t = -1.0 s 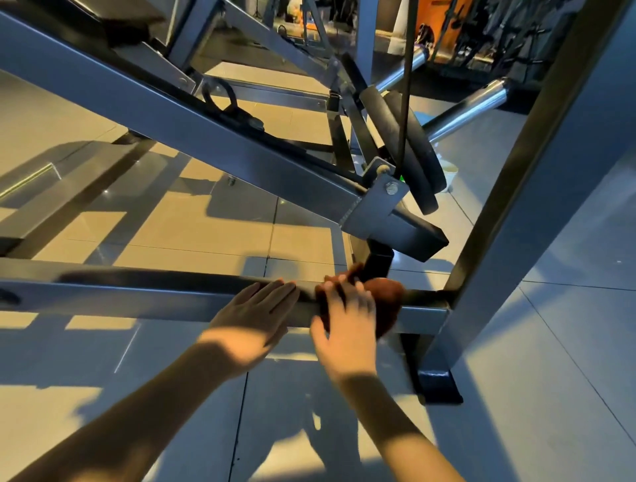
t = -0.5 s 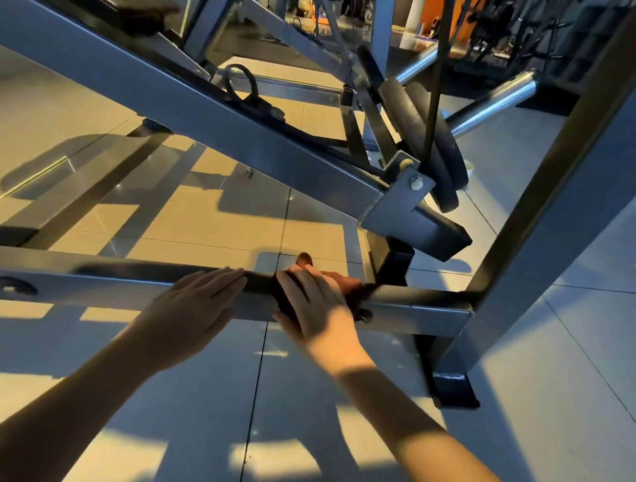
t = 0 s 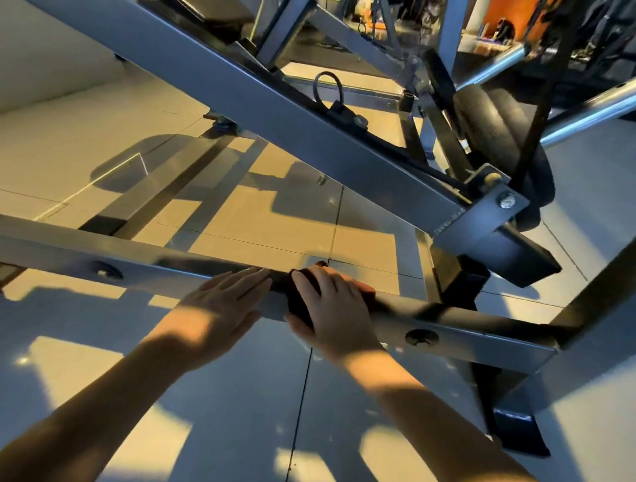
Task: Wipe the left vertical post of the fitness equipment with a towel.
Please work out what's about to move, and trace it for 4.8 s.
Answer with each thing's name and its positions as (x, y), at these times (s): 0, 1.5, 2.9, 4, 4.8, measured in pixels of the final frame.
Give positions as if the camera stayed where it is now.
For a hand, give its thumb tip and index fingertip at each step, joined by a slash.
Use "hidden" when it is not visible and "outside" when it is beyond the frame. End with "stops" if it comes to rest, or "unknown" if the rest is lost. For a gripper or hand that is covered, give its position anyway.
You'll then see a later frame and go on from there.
dark reddish-brown towel: (326, 293) (161, 261) (118, 250) (24, 230) (106, 240)
left hand: (262, 306)/(261, 283) (99, 278)/(94, 251) (114, 233)/(103, 220) (13, 254)/(4, 217) (108, 242)/(95, 225)
right hand: (290, 310)/(299, 278) (132, 289)/(147, 254) (148, 239)/(157, 234) (133, 267)/(123, 238) (128, 263)/(129, 225)

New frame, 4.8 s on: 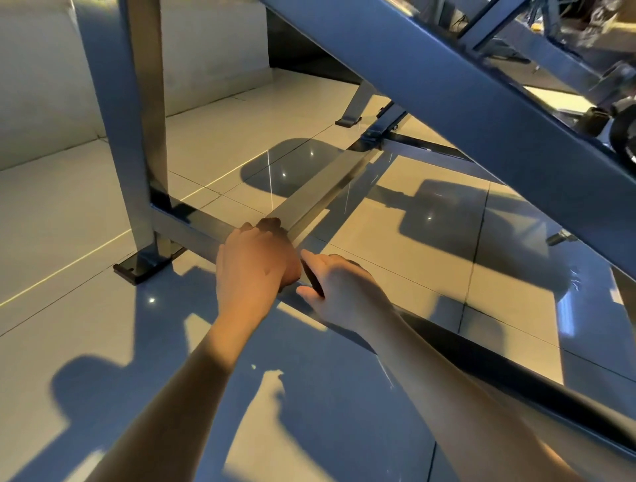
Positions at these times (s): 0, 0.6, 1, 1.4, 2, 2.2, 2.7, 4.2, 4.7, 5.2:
dark reddish-brown towel: (273, 250) (314, 277) (331, 319) (334, 404) hidden hidden hidden hidden hidden outside
left hand: (276, 253)/(266, 233) (305, 272)/(304, 254) (297, 308)/(311, 298) (270, 371)/(371, 384) unknown
right hand: (295, 283)/(299, 242) (338, 272)/(338, 253) (364, 302)/(356, 280) (478, 359)/(434, 313) unknown

